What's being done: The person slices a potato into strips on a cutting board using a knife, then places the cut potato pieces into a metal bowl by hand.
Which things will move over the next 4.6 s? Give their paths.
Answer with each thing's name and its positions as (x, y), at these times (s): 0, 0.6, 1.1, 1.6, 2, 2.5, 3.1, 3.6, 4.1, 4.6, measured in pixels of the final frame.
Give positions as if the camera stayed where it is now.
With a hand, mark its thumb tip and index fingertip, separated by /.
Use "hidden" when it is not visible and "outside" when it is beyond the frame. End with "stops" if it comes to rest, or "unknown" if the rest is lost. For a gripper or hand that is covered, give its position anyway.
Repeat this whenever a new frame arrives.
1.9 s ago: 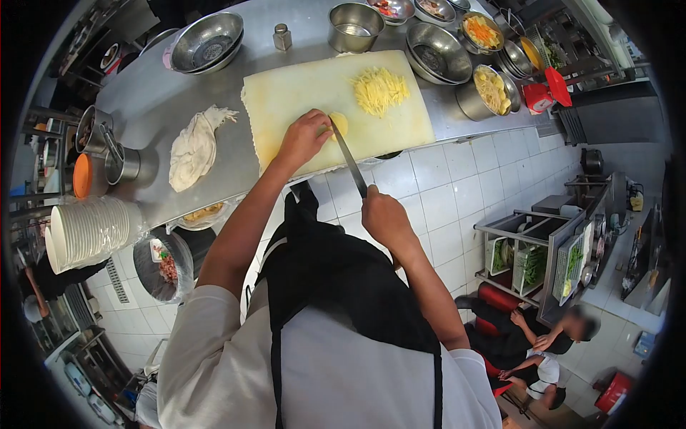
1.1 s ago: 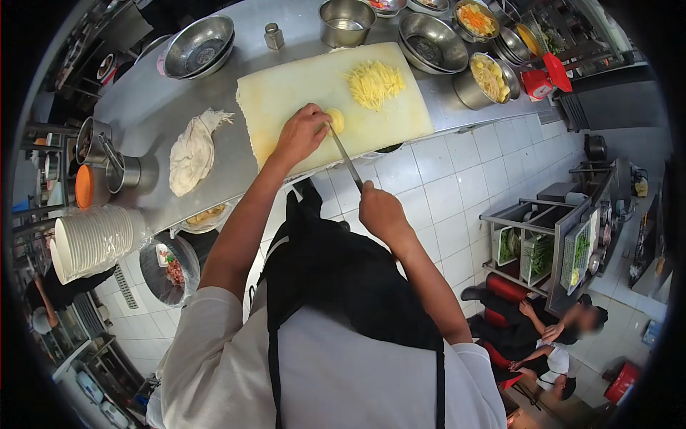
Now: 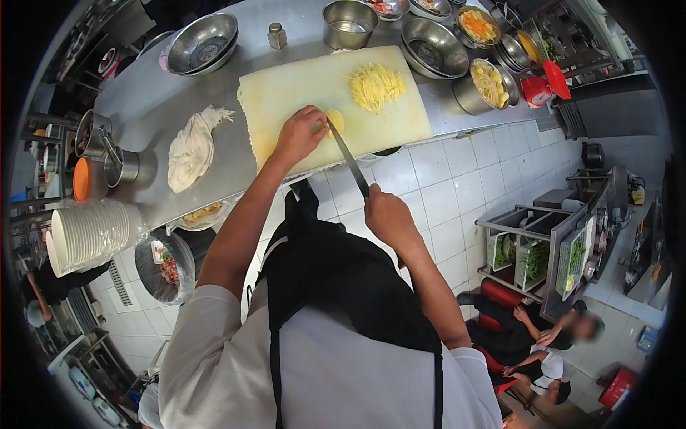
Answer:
long kitchen knife: (353, 166) (345, 158) (351, 169) (347, 159) (361, 182) (354, 166) (353, 167) (349, 167) (351, 166) (358, 164)
right hand: (368, 202)/(376, 202) (360, 190)/(364, 189) (367, 200)/(368, 196) (361, 186)/(363, 182) (378, 216)/(384, 214) (369, 201)/(376, 201) (370, 203)/(374, 201) (364, 198)/(366, 194) (365, 201)/(372, 201) (372, 199)/(377, 199)

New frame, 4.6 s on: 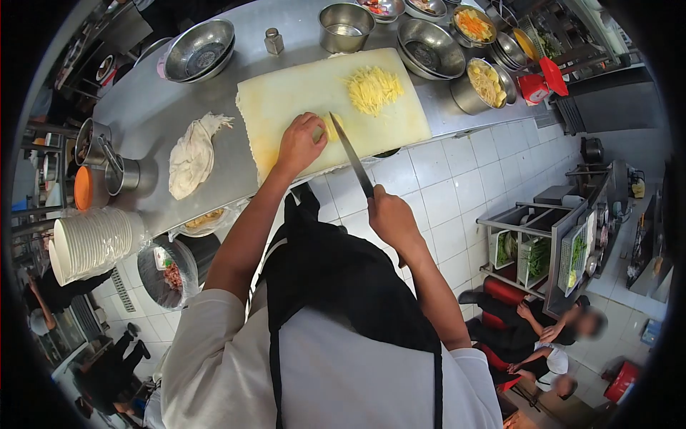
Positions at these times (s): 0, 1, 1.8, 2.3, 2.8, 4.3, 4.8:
long kitchen knife: (358, 167) (357, 176) (358, 182) (353, 173) (359, 188) (337, 182) (332, 172)
left hand: (323, 135)/(321, 126) (324, 135)/(326, 124) (317, 136)/(319, 131) (313, 141)/(317, 128) (314, 137)/(320, 121) (310, 136)/(308, 131) (311, 136)/(309, 131)
right hand: (372, 202)/(378, 201) (375, 214)/(379, 212) (378, 219)/(379, 212) (373, 207)/(374, 201) (381, 224)/(382, 217) (355, 221)/(356, 217) (349, 212)/(350, 206)

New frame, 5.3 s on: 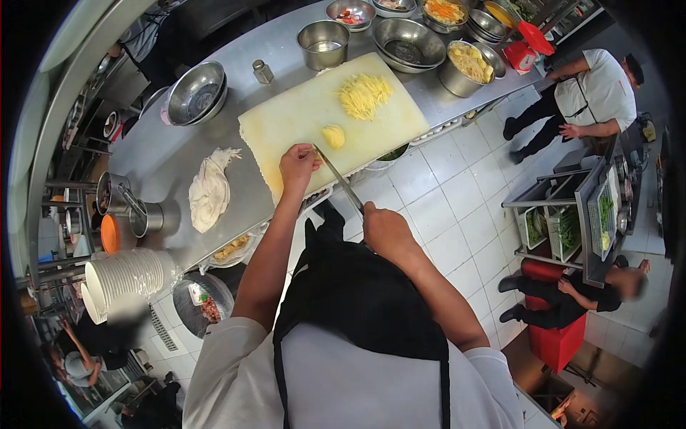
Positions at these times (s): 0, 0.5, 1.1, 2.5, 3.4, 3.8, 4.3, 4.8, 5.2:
right hand: (371, 222)/(373, 217) (367, 219)/(369, 211) (367, 217)/(370, 212) (369, 213)/(369, 206) (366, 210)/(369, 206) (370, 213)/(372, 209) (370, 215)/(370, 209) (368, 211)/(368, 204) (363, 207)/(364, 200)

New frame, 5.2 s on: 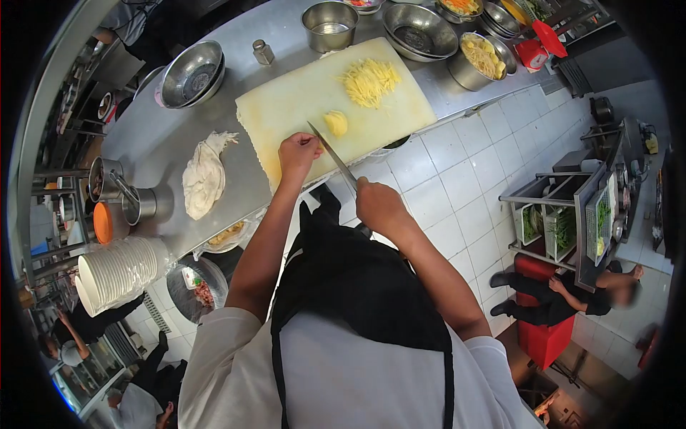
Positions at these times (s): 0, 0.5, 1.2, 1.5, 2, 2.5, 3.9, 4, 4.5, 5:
long kitchen knife: (342, 166) (340, 168) (374, 192) (384, 197) (393, 201) (393, 198) (395, 200) (396, 199) (390, 174) (370, 151)
left hand: (316, 138)/(317, 140) (317, 141)/(316, 140) (317, 145)/(316, 129) (317, 144)/(328, 135) (318, 144)/(323, 138) (323, 125)/(326, 120) (333, 127)/(328, 122) (337, 126)/(330, 120) (347, 139)/(341, 112) (335, 132)/(330, 120)
right hand: (365, 200)/(366, 193) (362, 199)/(361, 194) (395, 226)/(399, 222) (400, 231)/(405, 228) (405, 234)/(411, 231) (404, 231)/(411, 231) (404, 235)/(412, 236) (405, 234)/(412, 235) (402, 209)/(409, 208) (386, 182)/(392, 180)

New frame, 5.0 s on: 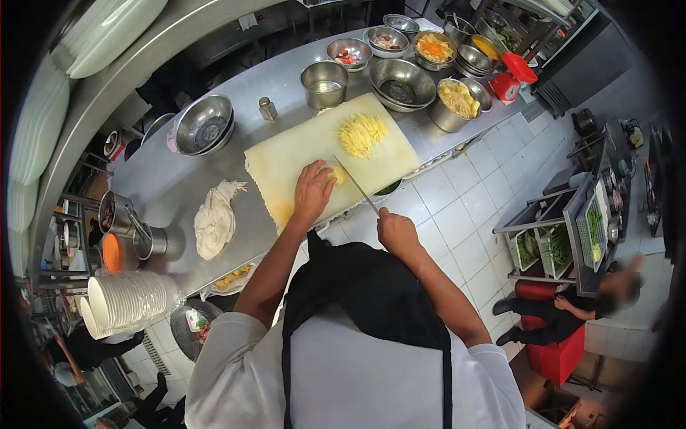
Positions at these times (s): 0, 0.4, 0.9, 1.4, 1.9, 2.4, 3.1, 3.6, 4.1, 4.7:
long kitchen knife: (364, 195) (361, 192) (362, 191) (363, 192) (362, 191) (361, 190) (345, 174) (333, 158) stops
right hand: (380, 222)/(385, 220) (376, 221)/(382, 219) (380, 221)/(385, 217) (381, 220)/(386, 218) (380, 220)/(386, 218) (378, 220)/(384, 217) (365, 204)/(367, 199) (346, 182)/(351, 179) (350, 189)/(355, 186) (348, 183)/(352, 180)

